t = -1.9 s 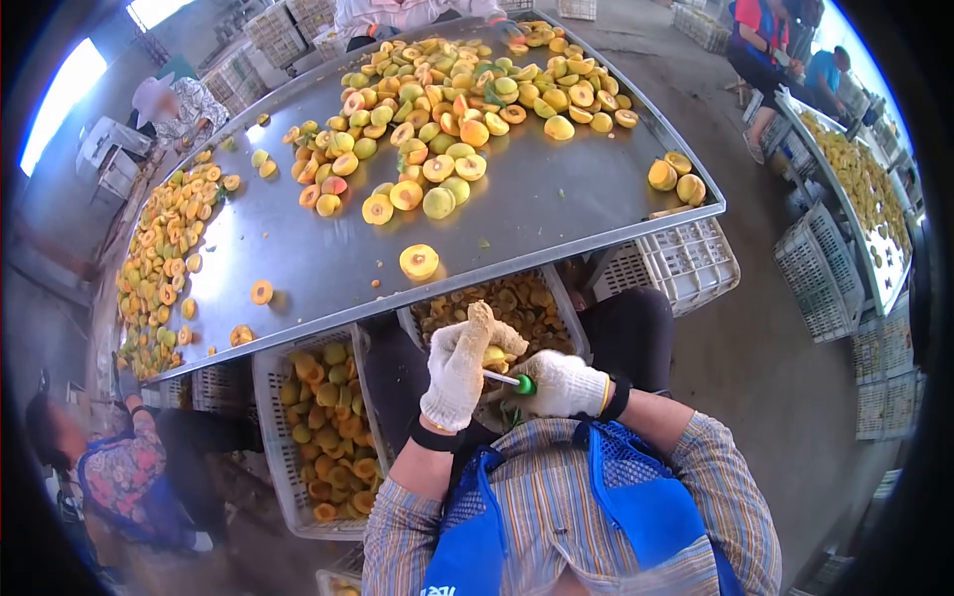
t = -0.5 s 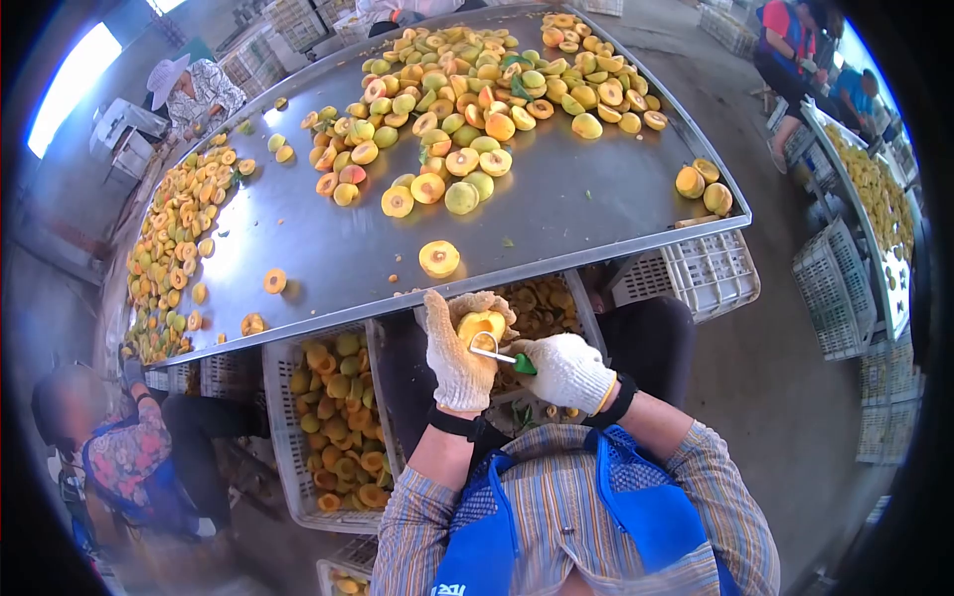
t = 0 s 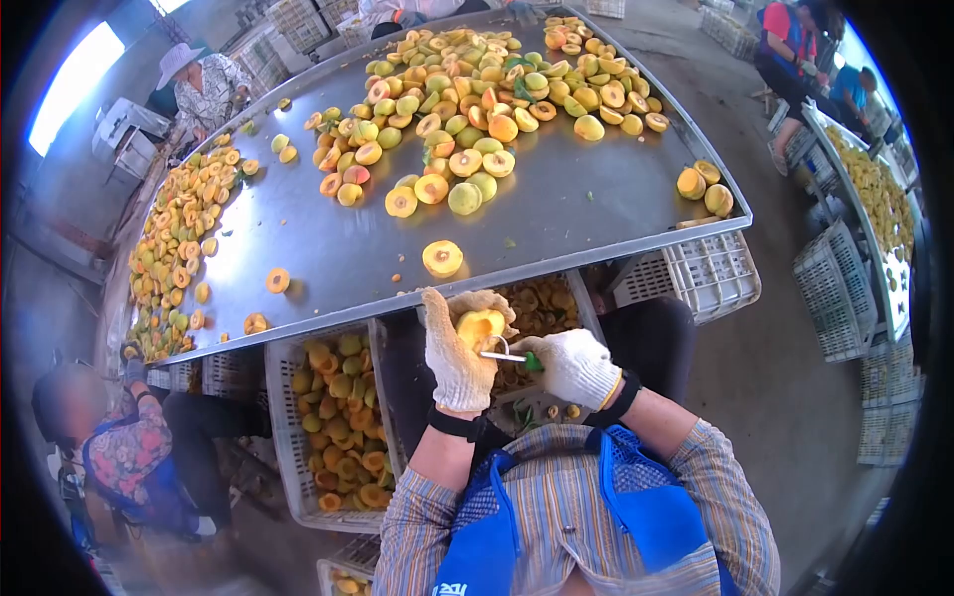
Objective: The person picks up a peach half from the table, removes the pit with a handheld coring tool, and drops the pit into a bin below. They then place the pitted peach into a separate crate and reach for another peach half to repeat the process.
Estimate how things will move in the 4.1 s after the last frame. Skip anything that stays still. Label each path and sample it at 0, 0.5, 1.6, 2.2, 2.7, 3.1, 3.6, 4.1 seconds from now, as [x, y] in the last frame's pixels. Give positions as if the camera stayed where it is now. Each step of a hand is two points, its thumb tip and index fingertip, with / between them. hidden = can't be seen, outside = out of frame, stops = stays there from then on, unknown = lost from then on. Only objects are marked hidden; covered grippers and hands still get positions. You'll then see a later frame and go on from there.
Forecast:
green-handled coring tool: [520, 359] [518, 360] [534, 354] [539, 348] [519, 361] [566, 310] [545, 367] [561, 354]
yellow-green peach half: [464, 198] [464, 198] [468, 184] [493, 317] [510, 358] [517, 369] [507, 356] [511, 355]
left hand: [424, 295]/[483, 303] [422, 301]/[477, 310] [485, 205]/[465, 180] [449, 288]/[495, 279] [495, 320]/[516, 311] [484, 324]/[524, 332] [465, 317]/[508, 314] [482, 337]/[507, 307]
right hand: [532, 369]/[527, 353] [532, 367]/[523, 347] [543, 359]/[540, 339] [535, 367]/[531, 336] [522, 381]/[518, 341] [552, 325]/[551, 313] [551, 382]/[539, 351] [556, 370]/[553, 342]

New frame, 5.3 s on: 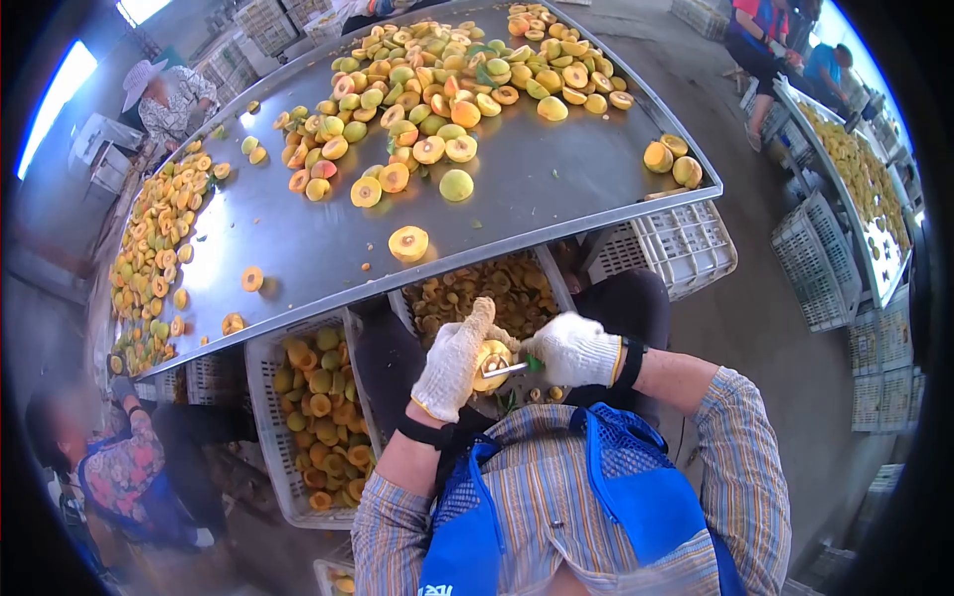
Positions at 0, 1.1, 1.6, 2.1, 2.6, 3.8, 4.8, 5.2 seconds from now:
green-handled coring tool: [519, 367] [499, 371] [512, 342] [507, 331] [522, 290] [516, 334] [516, 362] [514, 365]
yellow-green peach half: [490, 365] [473, 343] [434, 314] hidden hidden hidden hidden hidden
green-skinned peach half: [456, 185] [456, 185] [456, 185] [456, 185] [459, 206] [474, 319] [493, 329] [497, 334]
left hand: [486, 302]/[511, 347] [415, 295]/[484, 324] [373, 289]/[430, 281] [400, 222]/[377, 192] [458, 174]/[467, 176] [435, 290]/[465, 278] [453, 280]/[497, 299] [483, 290]/[508, 304]
right hand: [542, 376]/[534, 357] [499, 404]/[501, 397] [506, 384]/[499, 381] [521, 336]/[515, 324] [523, 309]/[513, 280] [521, 350]/[513, 317] [510, 384]/[515, 377] [509, 383]/[515, 373]

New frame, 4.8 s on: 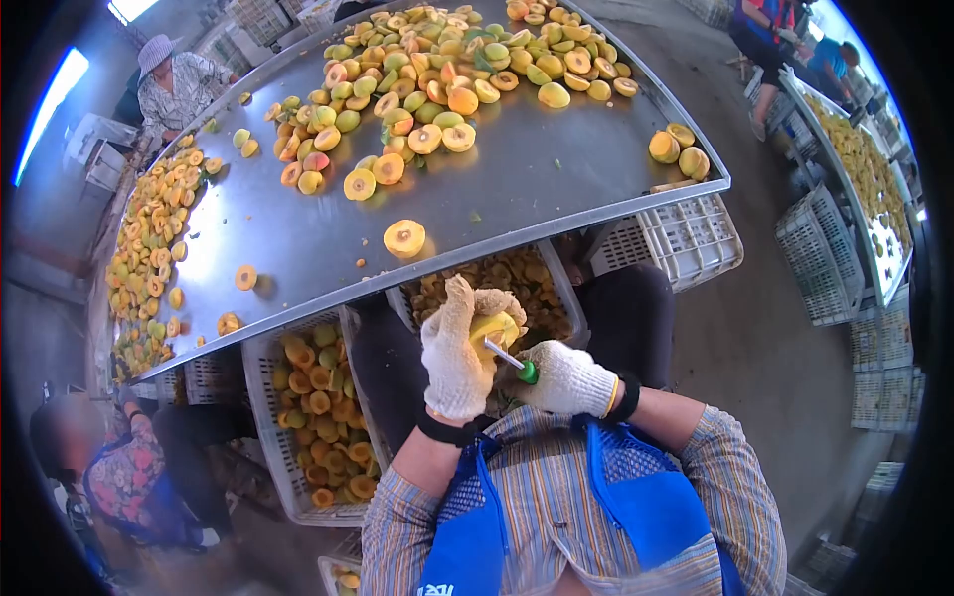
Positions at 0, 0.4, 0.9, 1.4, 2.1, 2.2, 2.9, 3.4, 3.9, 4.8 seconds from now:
green-handled coring tool: [517, 364] [515, 366] [514, 362] [512, 374] [514, 382] [517, 368] [507, 328] [499, 335] [496, 331] [522, 335]
green-skinned peach half: [493, 332] [497, 338] [490, 329] [498, 353] [500, 360] [493, 346] hidden hidden hidden hidden
orange peach half: [389, 168] [389, 168] [389, 168] [389, 168] [389, 168] [389, 168] [389, 168] [397, 165] [413, 222] [490, 316]
left hand: [450, 285]/[497, 303] [483, 294]/[509, 308] [443, 291]/[491, 290] [493, 321]/[508, 324] [495, 326]/[517, 340] [465, 301]/[503, 317] [299, 356]/[273, 349] [396, 173]/[388, 161] [418, 210]/[423, 202] [449, 292]/[489, 273]
right hand: [511, 386]/[517, 379] [511, 385]/[516, 374] [502, 384]/[509, 371] [496, 403]/[500, 384] [494, 415]/[488, 407] [499, 411]/[493, 401] [516, 341]/[517, 323] [506, 336]/[504, 325] [511, 346]/[508, 333] [514, 358]/[520, 323]

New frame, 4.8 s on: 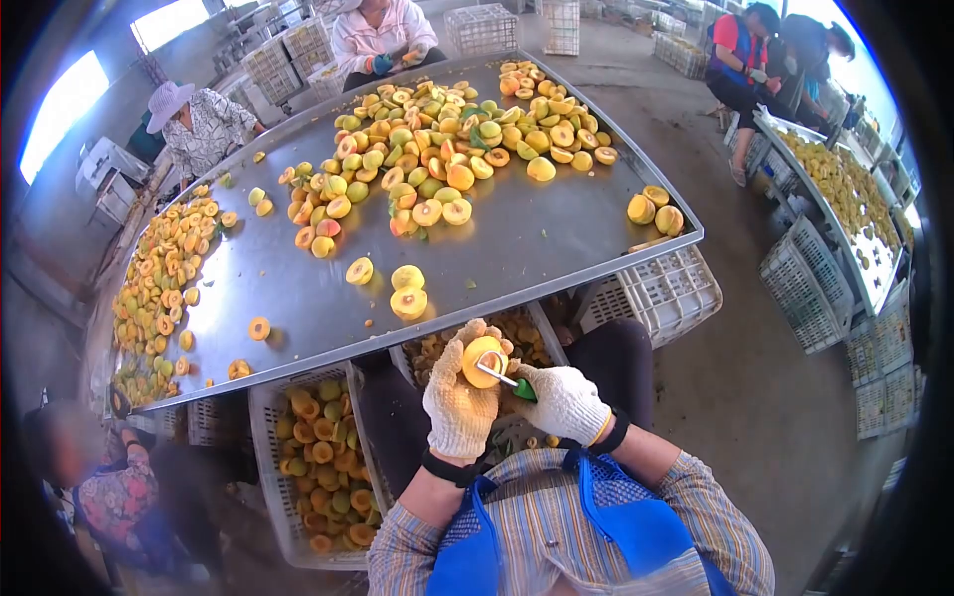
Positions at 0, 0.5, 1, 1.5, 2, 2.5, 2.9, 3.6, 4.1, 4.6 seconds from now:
green-handled coring tool: [513, 383] [507, 399] [505, 409] [515, 376] [505, 379] [496, 386] [508, 389] [523, 382] [512, 396] [515, 412]
orange peach half: [483, 362] [487, 375] [489, 380] [404, 370] hidden hidden hidden hidden hidden hidden
pale yellow-green peach half: [407, 279] [407, 279] [407, 279] [407, 279] [410, 270] [422, 260] [433, 333] [477, 358] [486, 377] [494, 390]
left hand: [449, 343]/[482, 327] [439, 339]/[490, 349] [451, 331]/[488, 358] [361, 349]/[399, 347] [420, 282]/[390, 268] [408, 259]/[406, 245] [383, 314]/[428, 309] [433, 334]/[479, 329] [448, 342]/[493, 344] [463, 348]/[498, 360]
right hand: [506, 402]/[511, 373] [507, 409]/[518, 407] [494, 437]/[494, 423] [518, 397]/[524, 388] [518, 392]/[510, 377] [512, 399]/[510, 390] [515, 411]/[517, 403] [519, 403]/[520, 372] [508, 415]/[514, 398] [509, 439]/[509, 432]

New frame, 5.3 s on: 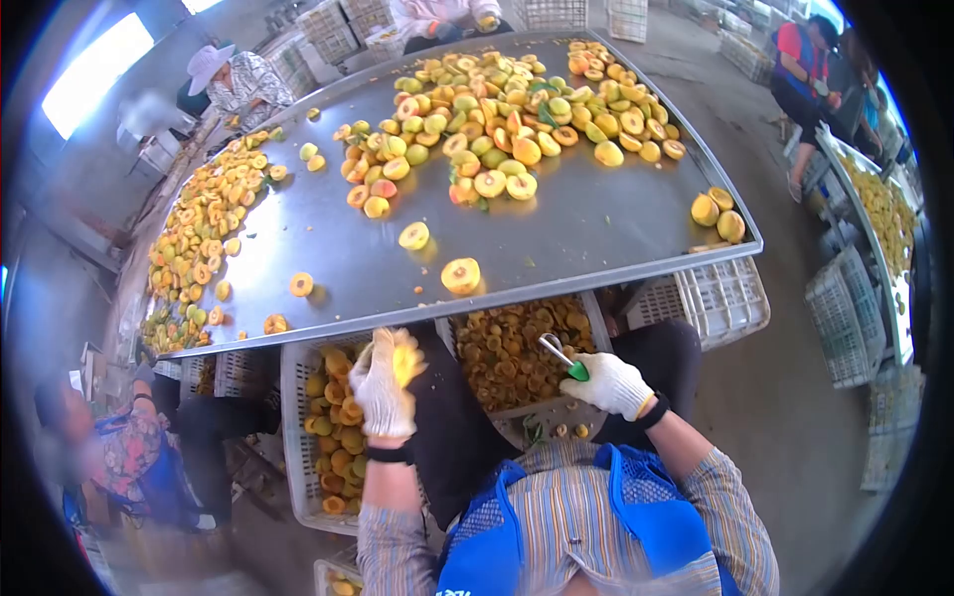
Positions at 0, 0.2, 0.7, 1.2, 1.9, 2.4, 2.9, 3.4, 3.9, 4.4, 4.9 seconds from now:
green-handled coring tool: [569, 364] [559, 359] [546, 377] [548, 367] [552, 380] [555, 390] [553, 388] [542, 405] [553, 397] [558, 357] [547, 352]
yellow peach half with reddish centre: [520, 186] [520, 186] [522, 185] [528, 257] [516, 363] [532, 374] [535, 360] [533, 379] [531, 342] hidden hidden
left hand: [384, 336]/[399, 335] [366, 308]/[338, 293] [511, 184]/[511, 159] [536, 258]/[534, 239] [476, 323]/[523, 330] [501, 326]/[541, 344] [480, 326]/[539, 327] [512, 328]/[556, 368] [499, 295]/[534, 321] [344, 359]/[341, 361] [366, 231]/[365, 231]
right hand: [564, 386]/[575, 381] [555, 383]/[566, 376] [545, 391]/[545, 377] [550, 385]/[547, 358] [558, 393]/[550, 351] [553, 416]/[553, 388] [537, 414]/[543, 412] [536, 442]/[543, 442] [542, 430]/[543, 433] [560, 376]/[568, 367] [551, 368]/[548, 351]

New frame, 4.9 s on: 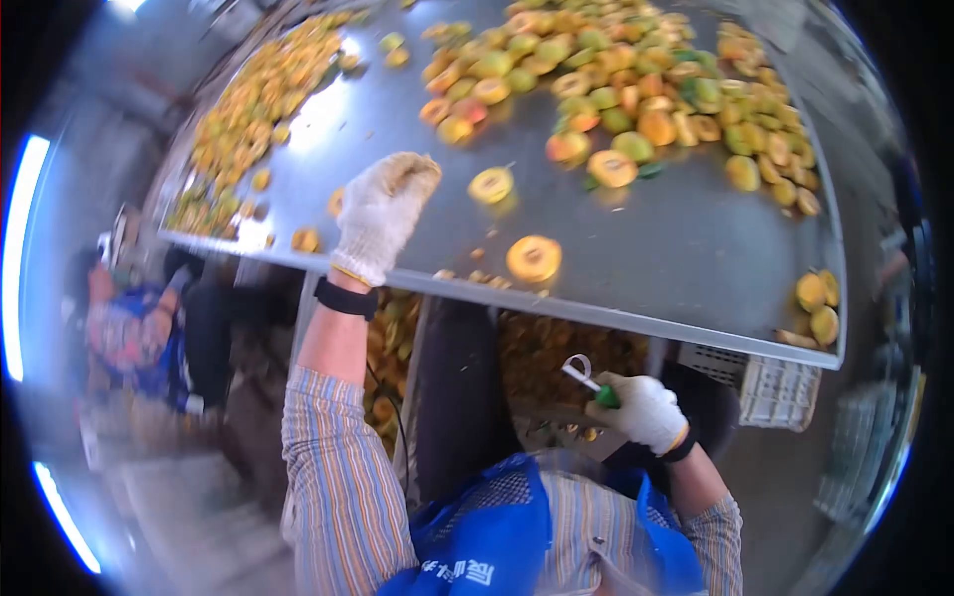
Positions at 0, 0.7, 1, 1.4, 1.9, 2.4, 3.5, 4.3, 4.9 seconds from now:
green-handled coring tool: [596, 387] [557, 391] [546, 398] [537, 407] [565, 417] [606, 414] [534, 417] [596, 410] [528, 464]
peach half with dark blemish: hidden hidden hidden hidden hidden hidden [329, 398] [499, 452] [477, 423]
left hand: [427, 181]/[428, 178] [332, 380]/[332, 373] [340, 378]/[343, 373] [380, 391]/[374, 386] [368, 412]/[362, 402] [396, 434]/[399, 420] [307, 400]/[322, 373] [519, 475]/[509, 421] [462, 421]/[482, 387]
right hand: [592, 410]/[597, 385] [549, 409]/[572, 401] [538, 413]/[559, 405] [531, 422]/[551, 413] [568, 448]/[580, 416] [597, 433]/[602, 433] [524, 441]/[536, 428] [551, 441]/[571, 381] [525, 479]/[530, 431]

